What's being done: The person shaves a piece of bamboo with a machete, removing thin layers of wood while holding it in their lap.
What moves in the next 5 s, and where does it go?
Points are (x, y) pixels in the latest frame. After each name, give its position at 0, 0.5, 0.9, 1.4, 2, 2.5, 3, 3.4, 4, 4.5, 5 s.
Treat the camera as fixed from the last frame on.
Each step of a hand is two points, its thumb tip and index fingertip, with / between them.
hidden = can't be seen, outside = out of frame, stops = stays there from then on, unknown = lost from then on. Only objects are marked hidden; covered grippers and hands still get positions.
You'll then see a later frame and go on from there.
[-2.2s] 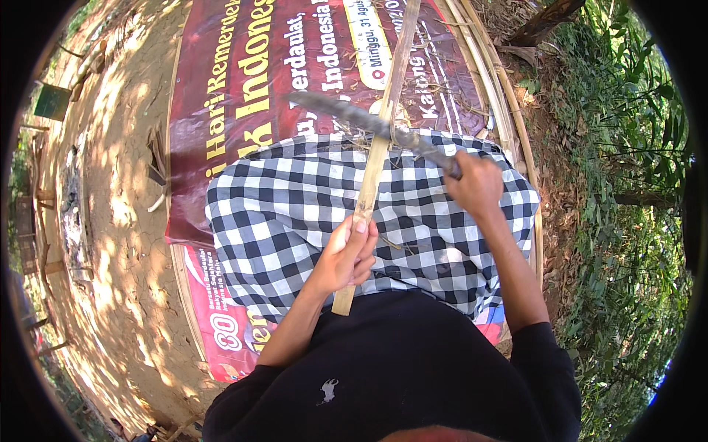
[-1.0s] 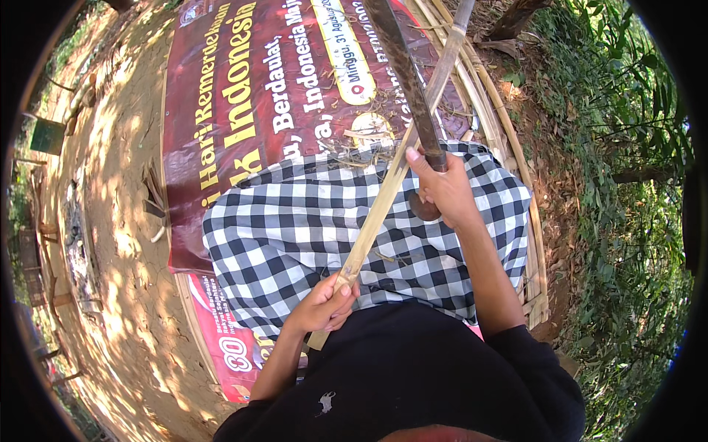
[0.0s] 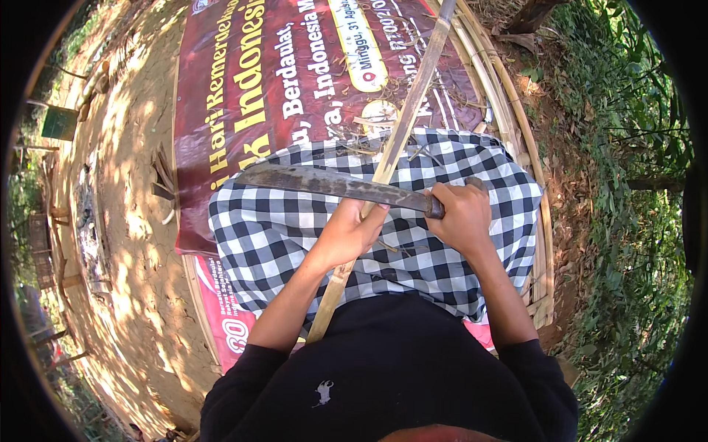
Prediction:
machete with dark blade and wooden handle: (356, 190) (353, 175) (359, 148) (407, 106) (337, 190) (355, 182) (380, 121) (359, 162) (346, 185) (341, 173) (355, 152)
long flat bamboo strip: (388, 161) (377, 155) (387, 164) (363, 164) (375, 165) (376, 161) (391, 161) (383, 150) (375, 158) (357, 153) (362, 142)
left hand: (387, 202)/(391, 209) (376, 195)/(382, 205) (379, 208)/(387, 218) (366, 209)/(374, 219) (372, 207)/(380, 215) (370, 209)/(379, 218) (379, 216)/(386, 226) (373, 213)/(380, 218) (367, 211)/(377, 220) (358, 201)/(369, 211) (361, 198)/(370, 206)
right hand: (433, 204)/(437, 200) (427, 193)/(433, 189) (436, 180)/(447, 182) (454, 161)/(466, 163) (423, 201)/(431, 197) (434, 189)/(442, 186) (445, 166)/(455, 165) (437, 181)/(446, 176) (430, 203)/(436, 196) (426, 199)/(432, 192) (434, 183)/(439, 178)

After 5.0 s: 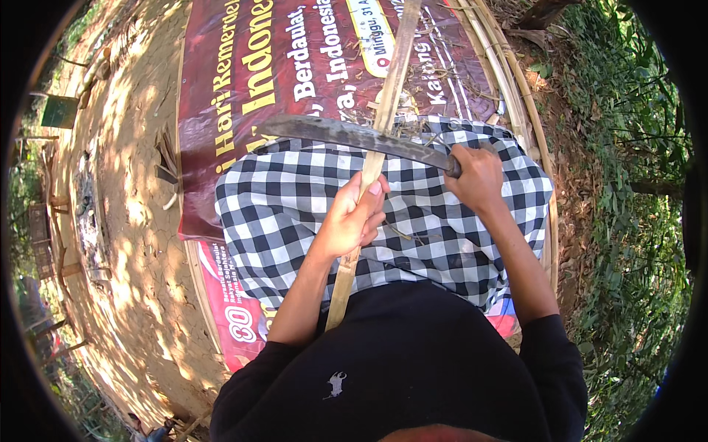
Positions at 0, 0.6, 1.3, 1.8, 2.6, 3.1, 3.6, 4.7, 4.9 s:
machete with dark blade and wooden handle: (371, 139) (346, 177) (360, 183) (365, 152) (368, 166) (430, 68) (490, 50) (441, 64) (420, 59)
long flat bamboo strip: (382, 128) (384, 140) (386, 139) (375, 128) (389, 135) (401, 144) (377, 138) (413, 135) (394, 125)
left hand: (379, 186)/(388, 195) (383, 190)/(390, 200) (380, 188)/(379, 211) (375, 179)/(383, 187) (376, 197)/(385, 205) (378, 216)/(385, 223) (354, 221)/(370, 223) (387, 160)/(406, 178) (370, 149)/(391, 168)
right hand: (449, 174)/(455, 169) (433, 190)/(439, 184) (440, 187)/(446, 179) (441, 175)/(448, 168) (443, 167)/(453, 163) (468, 138)/(477, 137) (487, 111)/(490, 121) (421, 122)/(422, 137) (423, 131)/(424, 153)

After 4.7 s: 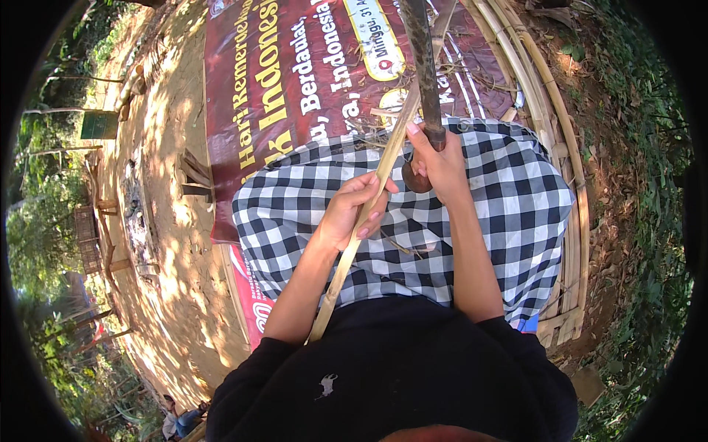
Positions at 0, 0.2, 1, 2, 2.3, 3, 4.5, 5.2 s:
machete with dark blade and wooden handle: (424, 61) (396, 60) (309, 159) (392, 57) (427, 72) (376, 84) (402, 78) (393, 80)
long flat bamboo strip: (394, 146) (369, 138) (339, 131) (326, 145) (351, 149) (353, 207) stops
left hand: (372, 173)/(394, 190) (352, 164)/(375, 182) (328, 190)/(342, 210) (317, 203)/(331, 221) (342, 185)/(358, 201) (418, 231)/(417, 212) (445, 276)/(437, 261) (446, 282)/(440, 258)
right hand: (408, 129)/(413, 144) (406, 139)/(415, 161) (372, 173)/(406, 163) (410, 100)/(425, 124) (432, 112)/(448, 137) (384, 110)/(380, 118) (413, 85)/(396, 83) (408, 86)/(396, 86)

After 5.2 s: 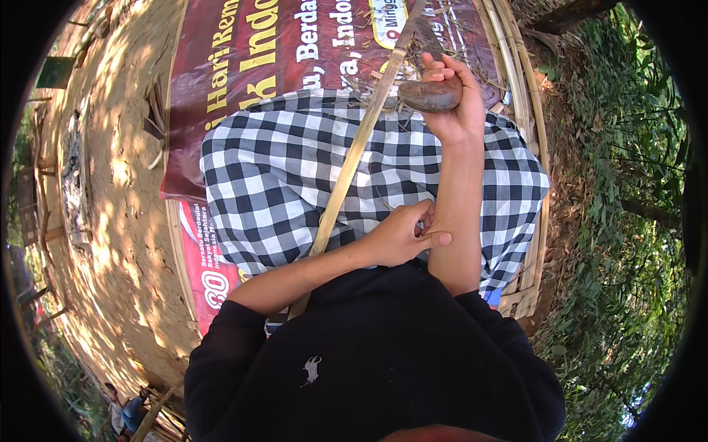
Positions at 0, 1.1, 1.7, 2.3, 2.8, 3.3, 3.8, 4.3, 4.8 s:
machete with dark blade and wooden handle: (431, 46) (408, 84) (363, 119) (387, 102) (360, 115) (392, 90) (423, 63) (395, 92) (421, 61)
long flat bamboo strip: (351, 164) (357, 151) (359, 132) (380, 129) (375, 104) (381, 117) (386, 117) (388, 121) (387, 116)
left hand: (449, 243)/(436, 222) (374, 154)/(361, 158) (370, 138)/(373, 153) (380, 154)/(381, 169) (373, 144)/(375, 159) (374, 160)/(374, 176) (375, 169)/(375, 185) (376, 171)/(368, 182) (374, 168)/(367, 179)
right hand: (447, 56)/(429, 53) (437, 141)/(449, 139) (433, 159)/(442, 151) (455, 137)/(465, 136) (443, 153)/(452, 149) (457, 128)/(467, 127) (470, 126)/(480, 131) (462, 132)/(470, 131) (467, 128)/(476, 133)

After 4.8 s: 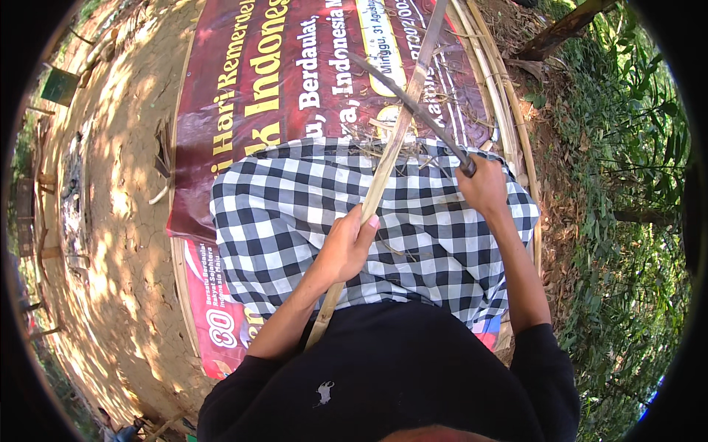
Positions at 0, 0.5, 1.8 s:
machete with dark blade and wooden handle: (415, 108) (365, 164) (379, 146)
left hand: (376, 214)/(369, 223) (380, 206)/(373, 214) (373, 196)/(370, 207)
right hand: (459, 169)/(467, 174) (438, 192)/(449, 188) (439, 184)/(448, 183)

